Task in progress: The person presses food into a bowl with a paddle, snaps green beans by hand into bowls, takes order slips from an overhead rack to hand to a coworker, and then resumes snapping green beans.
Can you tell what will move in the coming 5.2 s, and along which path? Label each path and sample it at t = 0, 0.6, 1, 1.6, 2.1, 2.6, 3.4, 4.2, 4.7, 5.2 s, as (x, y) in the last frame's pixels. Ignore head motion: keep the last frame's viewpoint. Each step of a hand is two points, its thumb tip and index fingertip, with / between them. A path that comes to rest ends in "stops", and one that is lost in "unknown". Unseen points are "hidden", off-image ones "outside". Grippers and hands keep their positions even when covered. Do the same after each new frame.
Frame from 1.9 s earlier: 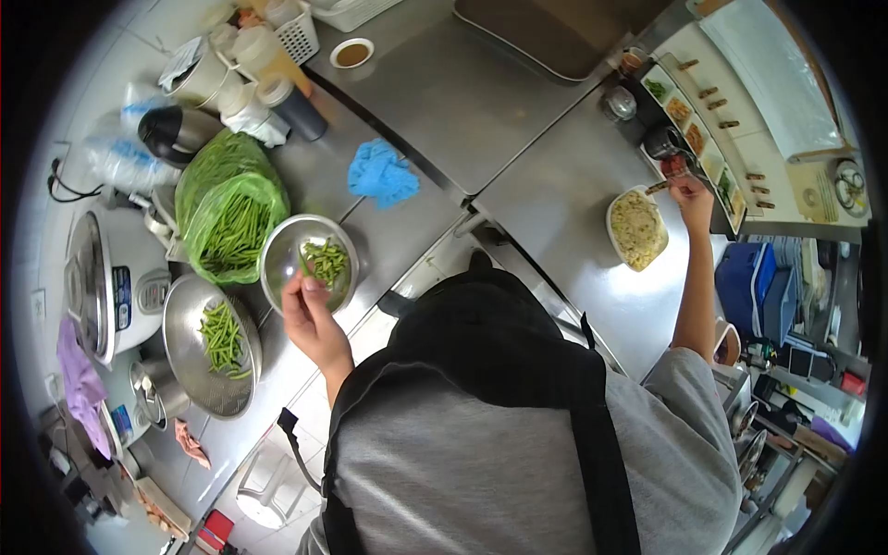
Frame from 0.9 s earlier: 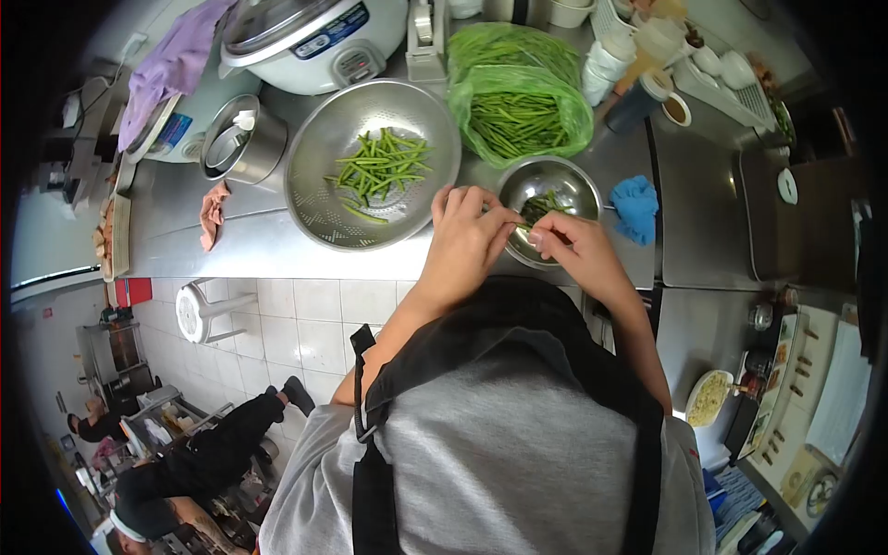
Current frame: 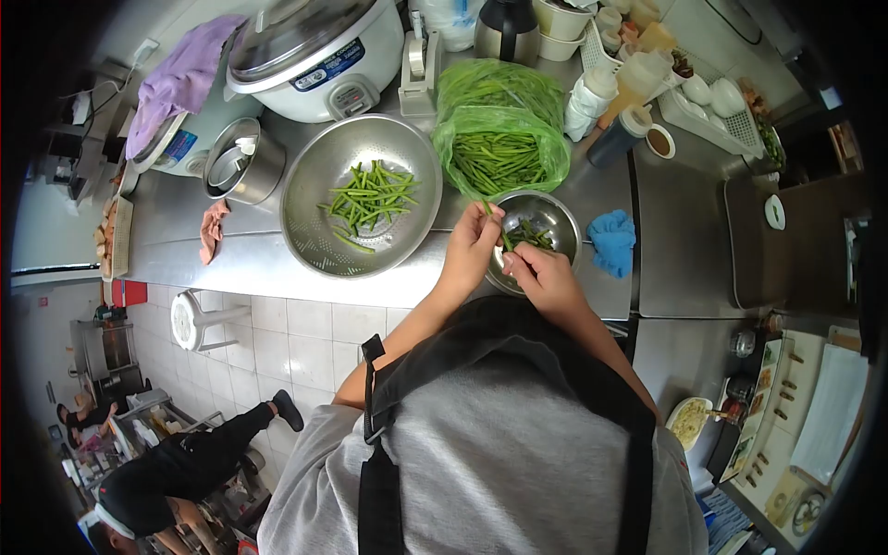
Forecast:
green bean: hidden hidden hidden (510, 192) (526, 225) (509, 212) (519, 203) hidden hidden hidden
left hand: (499, 217)/(502, 216) (413, 179)/(404, 169) (509, 160)/(504, 152) (485, 193)/(484, 184) (515, 235)/(513, 229) (504, 189)/(506, 182) (515, 206)/(520, 199) (483, 181)/(492, 174) (494, 162)/(492, 151) (521, 145)/(523, 131)
right hand: (509, 260)/(511, 265) (533, 250)/(541, 258) (532, 237)/(534, 226) (535, 204)/(534, 192) (542, 218)/(532, 215) (531, 245)/(524, 240) (554, 208)/(539, 214) (543, 227)/(550, 222) (552, 208)/(551, 201) (566, 163)/(569, 143)

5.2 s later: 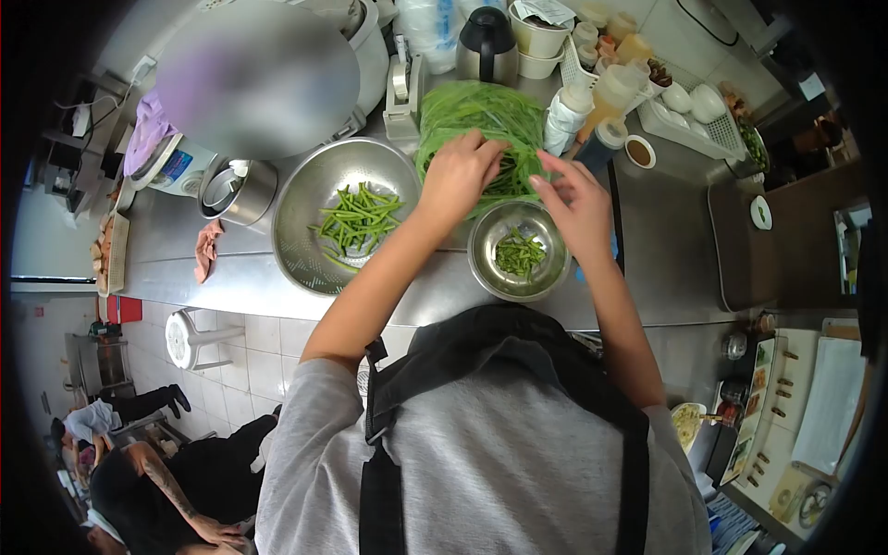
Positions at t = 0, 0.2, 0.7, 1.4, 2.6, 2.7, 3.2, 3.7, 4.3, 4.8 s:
green bean: hidden (515, 152) (521, 175) (518, 201) (501, 246) (494, 247) (501, 233) (518, 234) (510, 232) (476, 239)
left hand: (497, 163)/(499, 150) (499, 160)/(503, 147) (508, 179)/(513, 167) (522, 181)/(512, 180) (498, 260)/(510, 240) (500, 261)/(511, 238) (490, 243)/(499, 222) (508, 252)/(512, 235) (499, 245)/(505, 227) (482, 214)/(484, 202)
right hand: (539, 177)/(541, 158) (520, 169)/(522, 149) (534, 191)/(526, 206) (519, 237)/(510, 244) (515, 240)/(514, 260) (521, 244)/(519, 264) (526, 233)/(520, 245) (539, 226)/(537, 242) (535, 230)/(526, 237) (537, 234)/(528, 236)

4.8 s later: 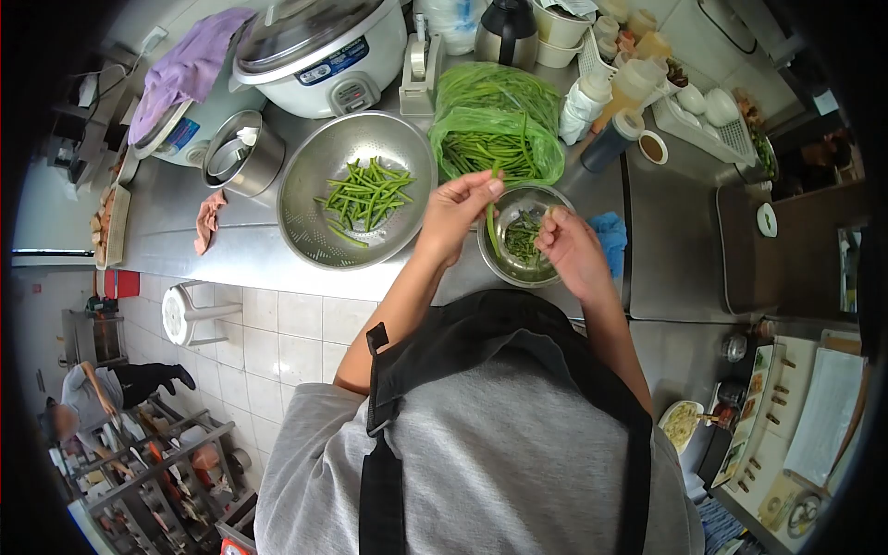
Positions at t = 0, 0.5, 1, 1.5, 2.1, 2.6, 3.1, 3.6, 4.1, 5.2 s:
green bean: (491, 216) (495, 196) (498, 202) (503, 194) (502, 200) (460, 169) hidden hidden hidden hidden
green bean: hidden hidden hidden hidden hidden hidden hidden (512, 155) (526, 203) (487, 191)
left hand: (499, 191)/(502, 180) (480, 172)/(483, 171) (489, 188)/(469, 191) (507, 185)/(499, 178) (513, 174)/(514, 164) (478, 180)/(477, 169) (491, 186)/(490, 182) (515, 167)/(511, 154) (517, 209)/(524, 196) (499, 187)/(492, 185)
right hand: (553, 215)/(544, 216) (517, 233)/(508, 234) (508, 235)/(505, 240) (512, 224)/(513, 219) (525, 203)/(521, 195) (530, 178)/(533, 170) (538, 180)/(535, 170) (540, 197)/(545, 187) (539, 221)/(542, 224) (506, 246)/(508, 242)

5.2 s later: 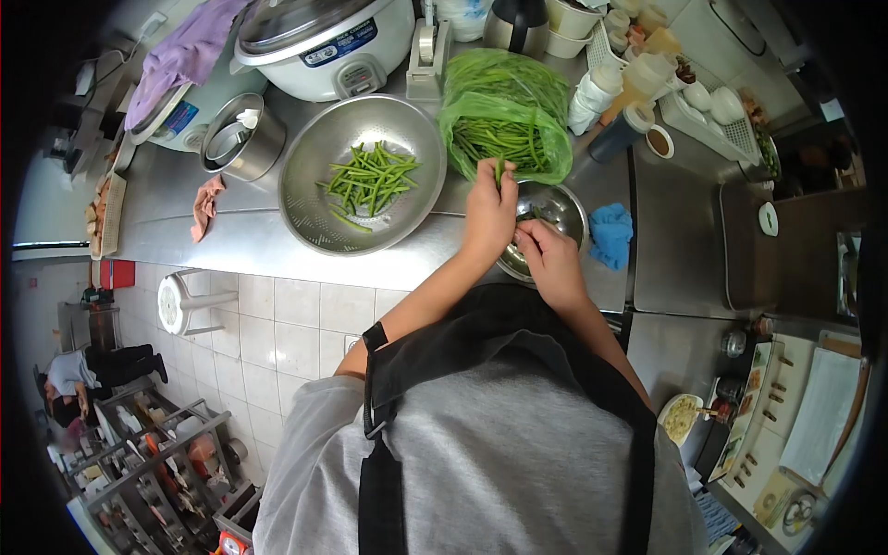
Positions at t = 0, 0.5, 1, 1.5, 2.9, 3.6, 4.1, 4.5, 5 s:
green bean: (499, 178) (522, 240) (512, 185) (498, 124) (504, 206) hidden hidden hidden hidden
green bean: hidden hidden (520, 130) (530, 136) (538, 201) hidden hidden hidden hidden
left hand: (512, 174)/(504, 172) (543, 204)/(549, 206) (537, 140)/(520, 132) (531, 130)/(524, 129) (523, 206)/(507, 199) (351, 423)/(350, 420) (297, 420)/(300, 416) (241, 360)/(247, 354) (334, 301)/(335, 298)
right hand: (519, 234)/(519, 230) (526, 240)/(525, 234) (545, 233)/(547, 221) (555, 181)/(549, 167) (581, 187)/(561, 200) (550, 205)/(536, 201) (553, 210)/(540, 203) (568, 214)/(548, 199) (544, 219)/(526, 210)

